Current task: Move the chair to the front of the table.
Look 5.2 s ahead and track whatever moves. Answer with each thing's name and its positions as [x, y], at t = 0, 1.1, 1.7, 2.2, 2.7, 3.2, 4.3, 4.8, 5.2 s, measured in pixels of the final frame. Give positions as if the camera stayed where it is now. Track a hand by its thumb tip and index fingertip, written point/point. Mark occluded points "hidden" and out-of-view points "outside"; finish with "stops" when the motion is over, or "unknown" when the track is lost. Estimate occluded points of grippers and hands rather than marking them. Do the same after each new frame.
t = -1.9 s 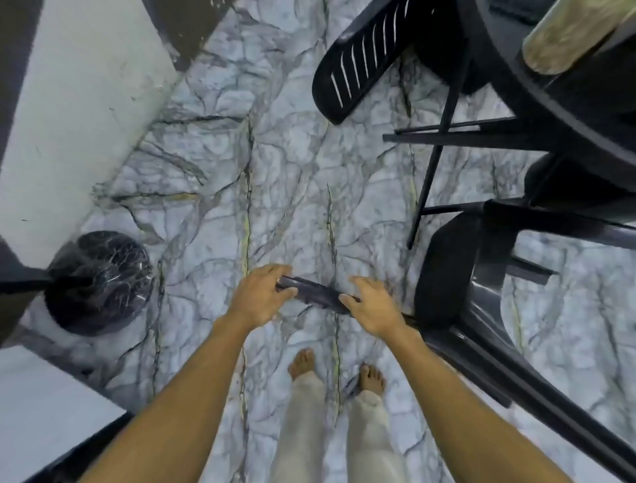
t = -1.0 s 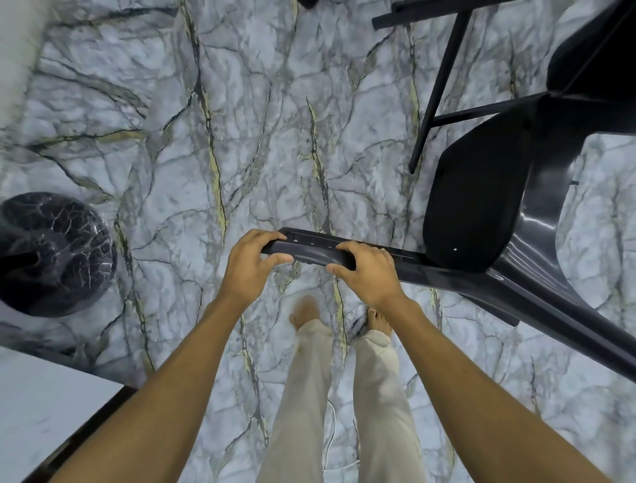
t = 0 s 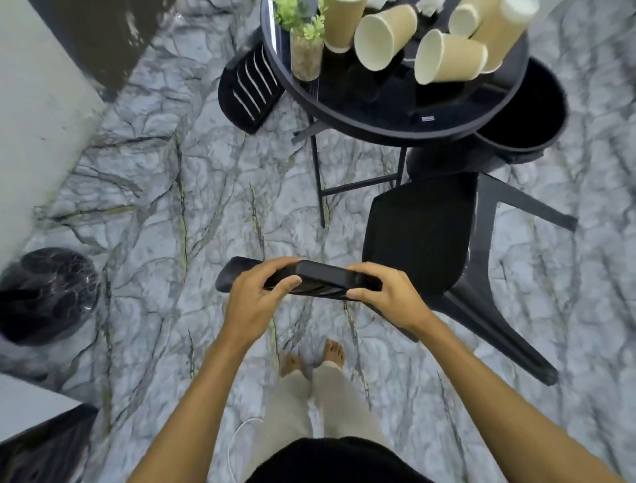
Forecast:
black plastic chair: [417, 264] outside outside outside outside outside outside [606, 257] [617, 234]
left hand: [299, 272]/[302, 259] outside outside outside outside outside [519, 340]/[503, 322] [499, 268]/[488, 256] [550, 240]/[486, 226]
right hand: [347, 293]/[344, 274] outside outside outside outside outside outside outside outside

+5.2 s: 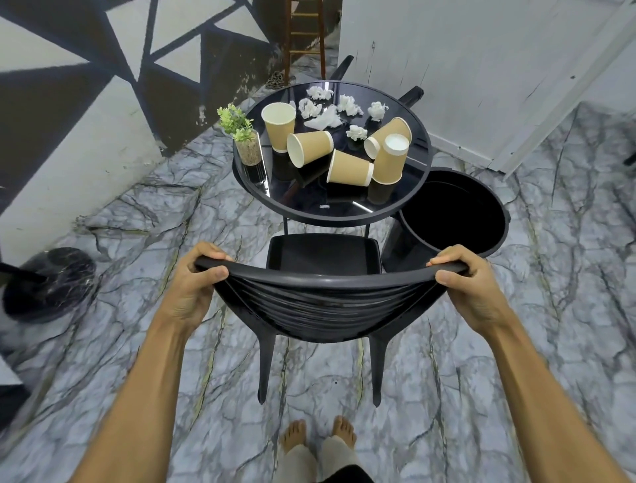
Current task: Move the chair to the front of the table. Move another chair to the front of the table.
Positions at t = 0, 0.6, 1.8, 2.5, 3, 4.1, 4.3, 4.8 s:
black plastic chair: [324, 296] [330, 298] [315, 405] [294, 425] [343, 316] stops
left hand: [227, 273]/[218, 262] [237, 282]/[227, 269] [234, 404]/[233, 384] [199, 417]/[208, 378] [108, 418]/[114, 383] [40, 358]/[42, 345] [42, 339]/[46, 329] [52, 261]/[60, 259]
right hand: [431, 278]/[439, 267] [434, 287]/[437, 274] [445, 432]/[436, 390] [324, 413]/[324, 384] [181, 390]/[187, 357] [113, 315]/[129, 300] [112, 301]/[129, 291] [123, 238]/[138, 241]

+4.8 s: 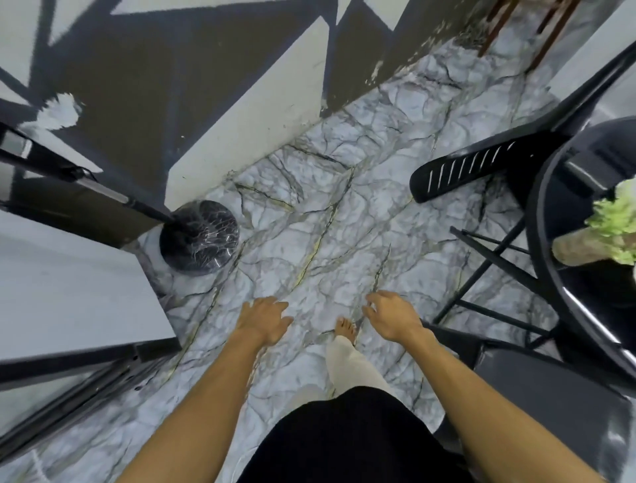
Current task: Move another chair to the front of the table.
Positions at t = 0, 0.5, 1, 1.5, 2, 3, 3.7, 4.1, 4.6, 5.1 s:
black plastic chair: [527, 154] [527, 154] [527, 154] [527, 154] [527, 154] [527, 154] [527, 154] [543, 153] [535, 160] [539, 159]
left hand: [290, 314]/[286, 300] [302, 188]/[298, 189] [295, 97]/[295, 104] [340, 27]/[339, 37] outside outside [558, 55]/[562, 75] [517, 109]/[523, 125] [493, 131]/[490, 148] [492, 130]/[490, 145]
right hand: [365, 305]/[369, 302] [363, 203]/[367, 202] [355, 111]/[361, 115] [389, 50]/[394, 58] [447, 5]/[451, 17] [533, 15]/[529, 35] [516, 69]/[507, 89] [490, 117]/[485, 136] [466, 142]/[461, 158] [468, 138]/[466, 151]

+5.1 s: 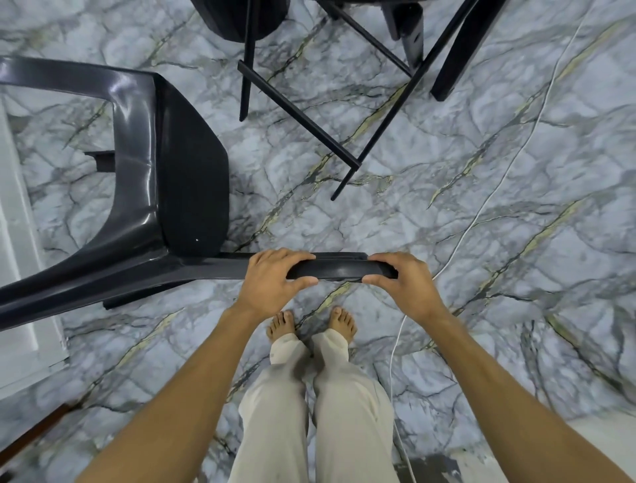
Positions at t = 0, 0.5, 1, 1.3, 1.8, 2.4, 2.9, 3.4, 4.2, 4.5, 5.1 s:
black plastic chair: [184, 229] [167, 240] [115, 252] [64, 254] outside outside outside outside outside outside outside
left hand: [315, 275]/[311, 256] [374, 344]/[369, 299] outside/[201, 453] unknown
right hand: [362, 280]/[368, 260] [383, 342]/[389, 293] outside/[358, 445] unknown

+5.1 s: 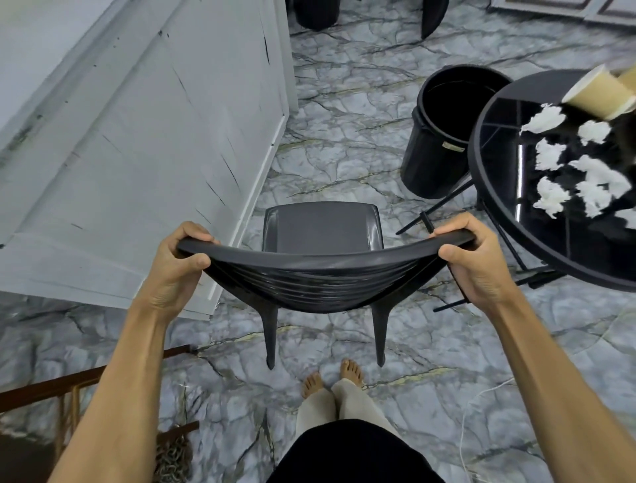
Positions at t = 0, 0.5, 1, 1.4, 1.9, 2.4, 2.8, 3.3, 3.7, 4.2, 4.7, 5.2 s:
black plastic chair: [323, 267] [355, 256] [371, 257] [392, 261] [403, 256] [414, 247] [413, 246] [400, 251] [382, 260] [368, 267] [369, 268] [367, 257]
left hand: [210, 256]/[208, 241] [265, 189]/[270, 179] [307, 144]/[314, 130] [359, 130]/[367, 127] [385, 107]/[392, 108] [400, 98]/[403, 100] [398, 95]/[403, 98] [363, 122]/[376, 113] [328, 144]/[342, 137] [298, 157]/[316, 158] [297, 165]/[317, 163] [302, 137]/[317, 142]
right hand: [437, 249]/[440, 233] [481, 264]/[499, 250] [470, 301]/[488, 303] [494, 317]/[513, 322] [492, 294]/[519, 299] [510, 264]/[526, 276] [509, 255]/[521, 268] [459, 276]/[483, 283] [410, 305]/[433, 305] [366, 317]/[392, 319] [357, 317]/[385, 315] [342, 231]/[363, 220]

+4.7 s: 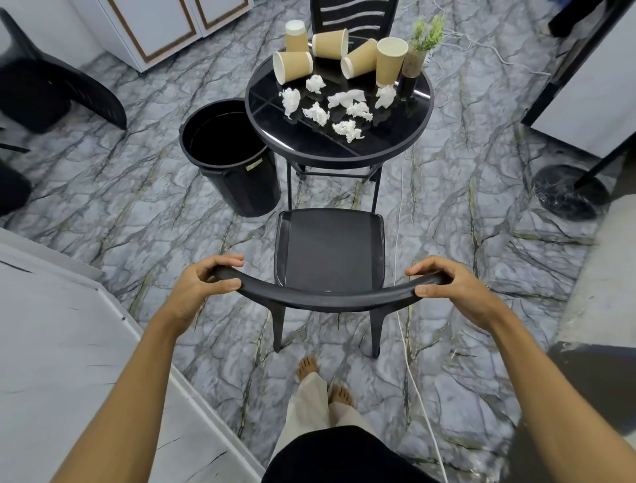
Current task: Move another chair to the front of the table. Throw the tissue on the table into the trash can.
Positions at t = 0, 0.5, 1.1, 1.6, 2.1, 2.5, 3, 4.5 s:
left hand: [240, 285]/[242, 267] [212, 266]/[221, 256] [126, 283]/[131, 275] [120, 248]/[125, 241] [151, 182]/[162, 185] [197, 145]/[208, 147] [253, 105]/[264, 103] [310, 90]/[321, 83]
right hand: [416, 295]/[411, 275] [327, 274]/[320, 254] [182, 246]/[192, 239] [180, 223]/[192, 218] [210, 174]/[221, 174] [242, 146]/[254, 149] [279, 120]/[292, 122] [341, 123]/[349, 121]

